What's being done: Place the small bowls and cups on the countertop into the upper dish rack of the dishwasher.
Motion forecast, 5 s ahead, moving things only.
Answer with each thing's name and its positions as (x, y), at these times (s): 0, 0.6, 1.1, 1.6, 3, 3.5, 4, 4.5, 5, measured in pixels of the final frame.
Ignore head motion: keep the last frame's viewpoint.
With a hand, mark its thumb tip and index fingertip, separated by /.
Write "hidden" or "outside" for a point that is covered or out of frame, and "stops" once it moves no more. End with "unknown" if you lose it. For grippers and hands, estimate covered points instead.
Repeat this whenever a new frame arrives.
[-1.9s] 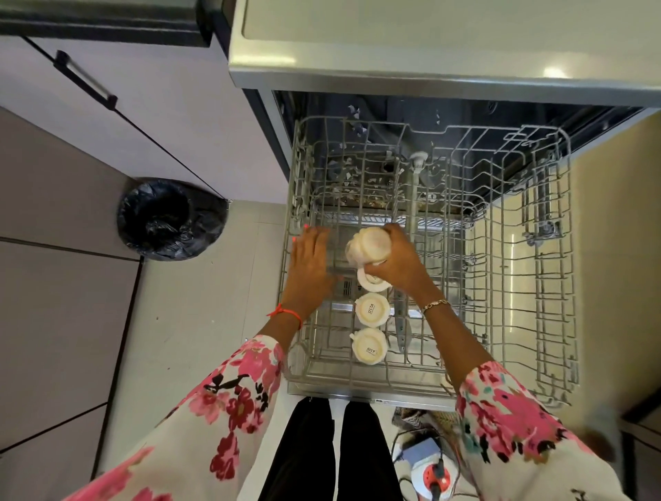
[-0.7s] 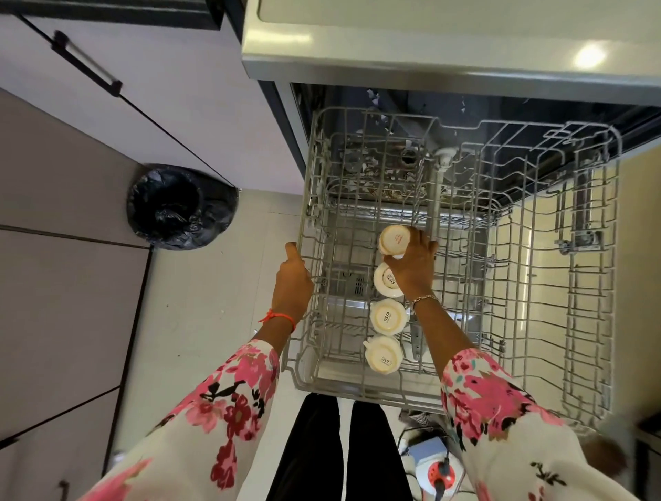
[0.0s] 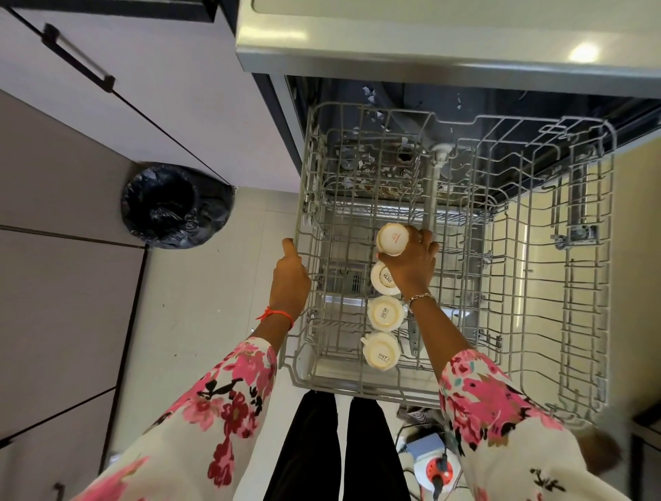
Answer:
left hand: (295, 271)/(289, 242) (297, 269)/(290, 242) (303, 265)/(283, 237) (185, 290)/(164, 247) outside outside outside outside outside
right hand: (378, 255)/(407, 230) (378, 247)/(403, 212) (378, 253)/(400, 223) (282, 278)/(299, 238) outside outside outside outside outside

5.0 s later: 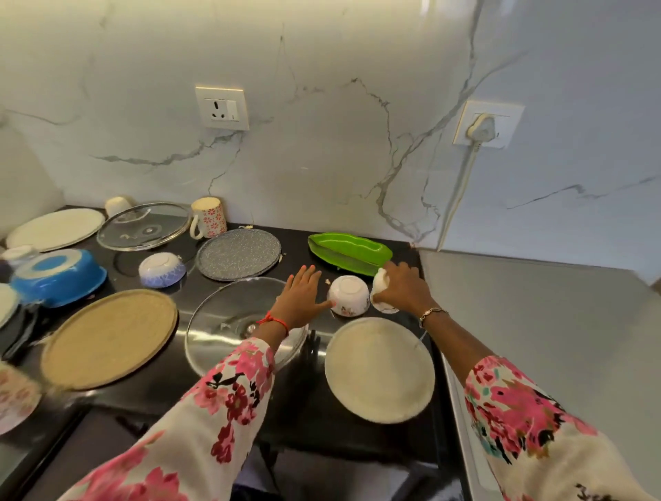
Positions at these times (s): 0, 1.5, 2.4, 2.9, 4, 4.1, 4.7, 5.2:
small white cup: (383, 291) hidden outside outside outside stops

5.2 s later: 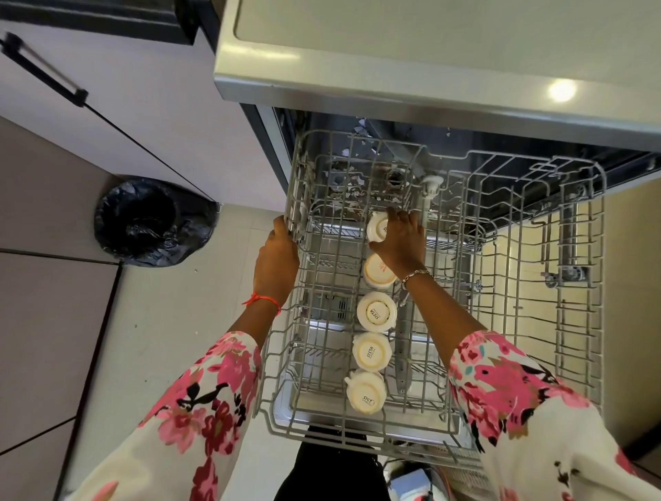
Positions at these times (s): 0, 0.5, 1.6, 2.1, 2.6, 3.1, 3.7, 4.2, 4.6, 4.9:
left hand: (290, 237)/(284, 221) (290, 237)/(284, 221) (8, 429)/(8, 352) outside outside outside outside outside outside outside
right hand: (371, 242)/(390, 208) (367, 244)/(392, 202) (85, 371)/(141, 336) outside outside outside outside outside outside outside

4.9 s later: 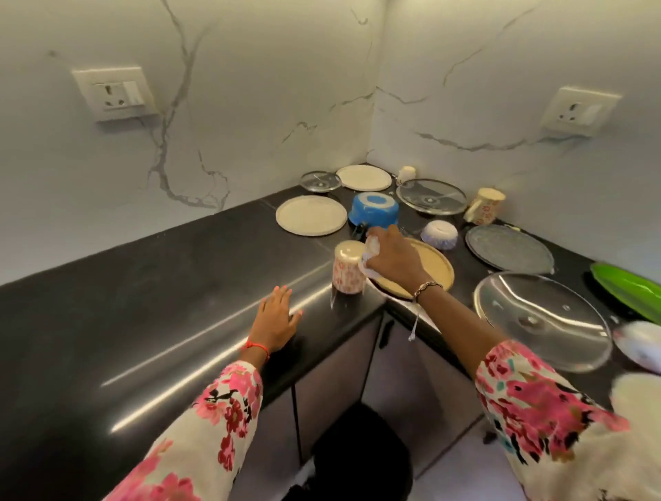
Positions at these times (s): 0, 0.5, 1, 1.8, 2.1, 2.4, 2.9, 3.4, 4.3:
small white cup with blue pattern: (370, 258) outside outside outside outside outside outside outside outside
left hand: (300, 309)/(289, 287) outside outside outside outside outside outside outside outside
right hand: (368, 258)/(370, 232) outside outside outside outside outside outside outside outside

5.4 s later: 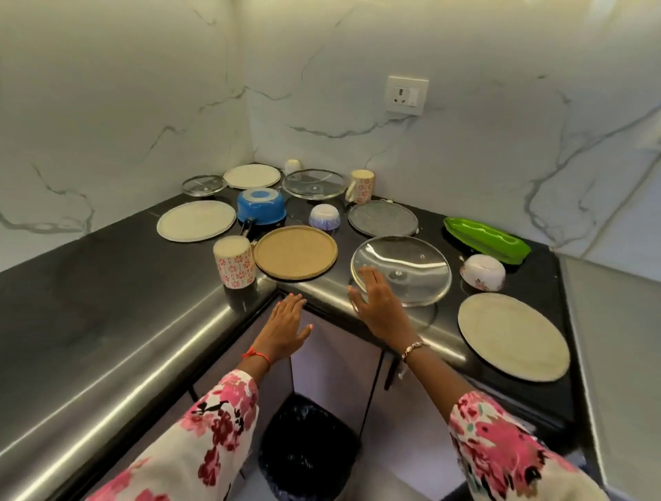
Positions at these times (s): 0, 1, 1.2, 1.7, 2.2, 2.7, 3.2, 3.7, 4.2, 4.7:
small blue and white bowl: (324, 217) (322, 220) (323, 223) (328, 217) (320, 270) (333, 445) outside outside outside outside
left hand: (312, 322)/(303, 295) (306, 220)/(301, 209) (306, 221)/(301, 209) (305, 219)/(299, 209) (302, 277)/(297, 257) (295, 485)/(285, 449) outside outside outside outside
right hand: (351, 291)/(357, 278) (317, 224)/(318, 202) (316, 226)/(316, 206) (319, 219)/(325, 197) (312, 277)/(315, 243) (318, 489)/(332, 417) outside unknown

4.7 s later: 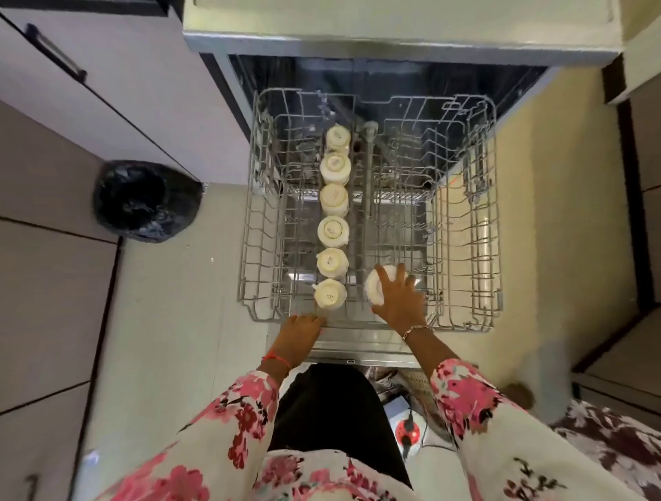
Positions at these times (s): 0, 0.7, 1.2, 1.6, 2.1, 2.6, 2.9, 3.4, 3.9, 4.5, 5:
small white bowl with red flowers: outside outside outside outside outside outside outside outside outside (144, 228) (271, 374)
left hand: (316, 330)/(321, 322) (312, 327)/(322, 320) (263, 328)/(259, 316) (94, 281)/(98, 250) outside outside outside outside outside (50, 274)/(50, 231) (188, 395)/(187, 362)
right hand: (372, 305)/(380, 263) (377, 311)/(376, 266) (339, 299)/(346, 265) (145, 258)/(206, 222) (60, 95)/(81, 51) outside outside outside outside (96, 266)/(101, 200) (237, 419)/(253, 359)

